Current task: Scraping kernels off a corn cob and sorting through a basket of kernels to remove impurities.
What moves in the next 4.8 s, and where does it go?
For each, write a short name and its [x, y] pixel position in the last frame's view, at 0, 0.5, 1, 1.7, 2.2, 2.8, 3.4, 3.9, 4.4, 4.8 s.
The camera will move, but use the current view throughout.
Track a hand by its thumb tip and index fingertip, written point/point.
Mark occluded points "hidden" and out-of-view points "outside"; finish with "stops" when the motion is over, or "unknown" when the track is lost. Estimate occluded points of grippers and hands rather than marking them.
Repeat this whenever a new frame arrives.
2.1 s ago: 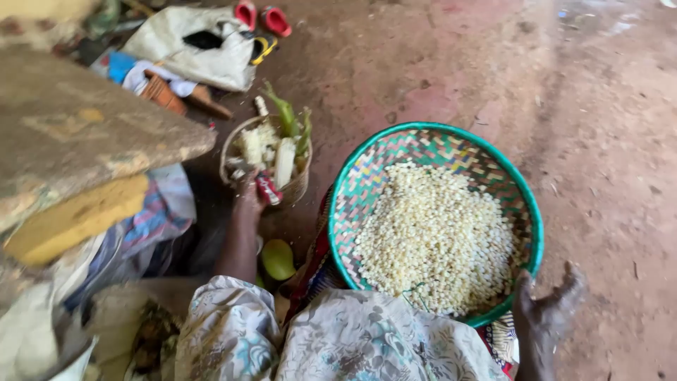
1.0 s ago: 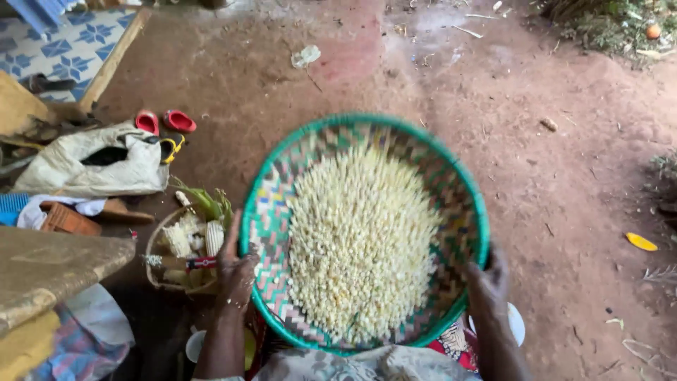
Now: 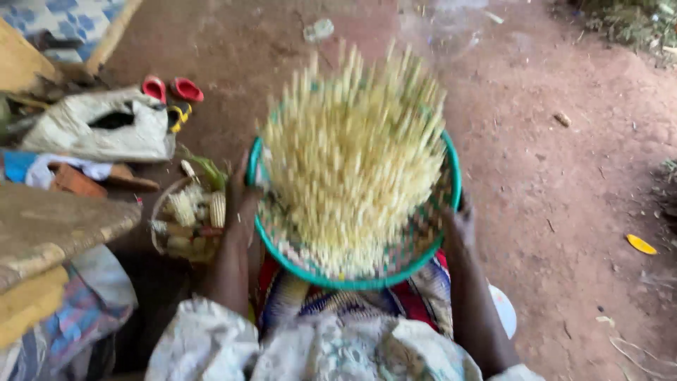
green woven basket of corn kernels: [354, 190] [363, 138] [352, 229] [342, 217] [336, 223] [345, 235] [340, 237] [340, 228] [340, 224] [341, 221]
left hand: [265, 192]/[251, 144] [237, 180]/[202, 141] [258, 232]/[247, 188] [241, 235]/[222, 190] [247, 241]/[235, 206] [261, 251]/[245, 214] [257, 257]/[238, 220] [254, 249]/[241, 214] [255, 238]/[240, 204] [256, 240]/[244, 206]
right hand: [435, 208]/[446, 185] [469, 215]/[495, 168] [435, 237]/[439, 219] [430, 241]/[434, 221] [420, 240]/[425, 217] [358, 257]/[352, 243] [371, 291]/[363, 292] [474, 377]/[478, 358] [352, 262]/[345, 255] [384, 263]/[384, 262]

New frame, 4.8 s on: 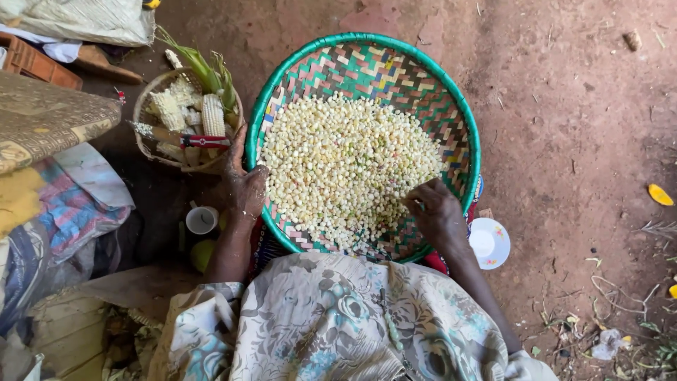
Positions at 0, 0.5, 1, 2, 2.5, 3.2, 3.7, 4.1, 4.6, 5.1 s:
right hand: [406, 201]/[407, 201] [363, 216]/[357, 215] [427, 243]/[426, 244] [382, 201]/[384, 202] [375, 204]/[370, 203] [393, 176]/[390, 179] [397, 130]/[392, 129] [389, 153]/[388, 151] [414, 176]/[412, 170] [395, 185]/[393, 186]

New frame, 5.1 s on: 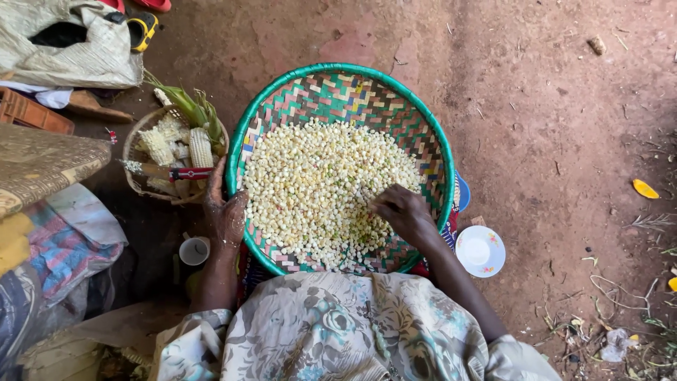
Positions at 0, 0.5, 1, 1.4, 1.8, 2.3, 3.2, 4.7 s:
green woven basket of corn kernels: [340, 176] [340, 176] [340, 176] [346, 171] [348, 172] [353, 171] [351, 172] [341, 173]
left hand: [246, 193]/[228, 155] [246, 191]/[227, 157] [245, 193]/[227, 155] [248, 185]/[230, 148] [250, 185]/[232, 150] [258, 185]/[240, 148] [255, 184]/[237, 150] [250, 187]/[231, 154]
right hand: [375, 202]/[373, 203] [470, 286]/[460, 280] [383, 194]/[383, 186] [361, 222]/[358, 222] [322, 219]/[321, 216] [302, 228]/[300, 228] [308, 252]/[298, 246] [470, 269]/[484, 252]

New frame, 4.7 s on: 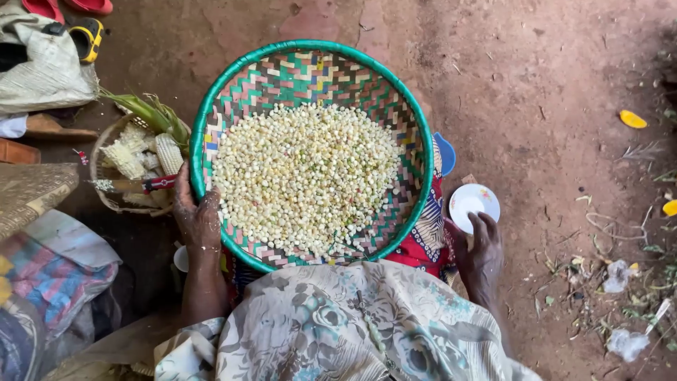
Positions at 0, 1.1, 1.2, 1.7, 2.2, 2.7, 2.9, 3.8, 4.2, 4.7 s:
right hand: [459, 233]/[470, 214] [372, 162]/[367, 123] [383, 152]/[381, 117] [370, 200]/[367, 181] [389, 177]/[363, 153] [353, 219]/[328, 202] [366, 174]/[353, 153] [364, 181]/[358, 176] [378, 171]/[375, 171] [366, 180]/[368, 182]

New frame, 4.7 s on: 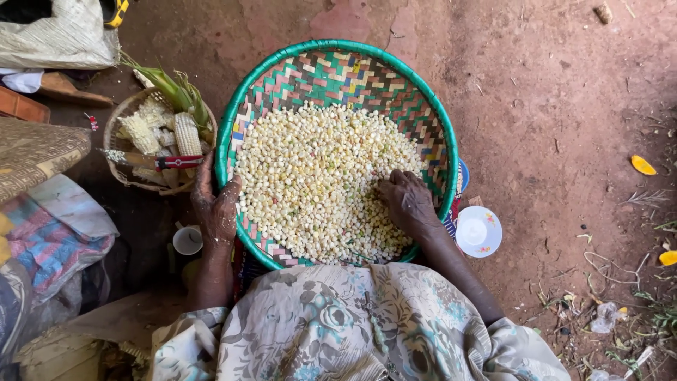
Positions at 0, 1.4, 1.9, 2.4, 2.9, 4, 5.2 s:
green woven basket of corn kernels: [336, 159] [336, 159] [340, 159] [343, 162] [345, 161] [350, 165] [350, 165]
left hand: [238, 178]/[218, 150] [242, 175]/[232, 153] [242, 171]/[234, 150] [246, 171]/[234, 150] [250, 176]/[235, 155] [291, 173]/[265, 145] [293, 137]/[295, 123]
right hand: [385, 192]/[387, 194] [394, 119]/[391, 113] [359, 126]/[358, 121] [350, 141]/[346, 137] [338, 149]/[335, 148] [498, 161]/[502, 159] [377, 176]/[374, 176]

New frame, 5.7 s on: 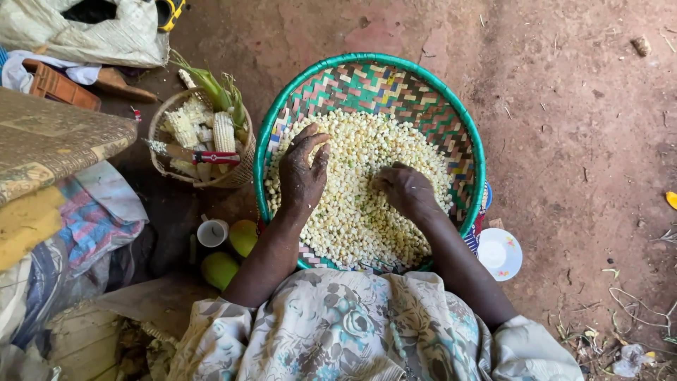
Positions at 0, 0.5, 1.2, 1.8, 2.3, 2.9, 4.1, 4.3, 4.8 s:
left hand: [326, 145]/[329, 136] [284, 131]/[303, 132] [263, 133]/[274, 141] [261, 133]/[273, 142] [379, 189]/[380, 169] [373, 212]/[379, 190] [356, 225]/[358, 223] [360, 209]/[360, 213] [358, 197]/[357, 204]
right hand: [379, 184]/[378, 187] [380, 154]/[379, 156] [328, 144]/[329, 141] [311, 131]/[310, 128] [355, 158]/[350, 166] [551, 156]/[592, 146] [408, 204]/[406, 201] [414, 208]/[411, 205] [377, 228]/[375, 219]

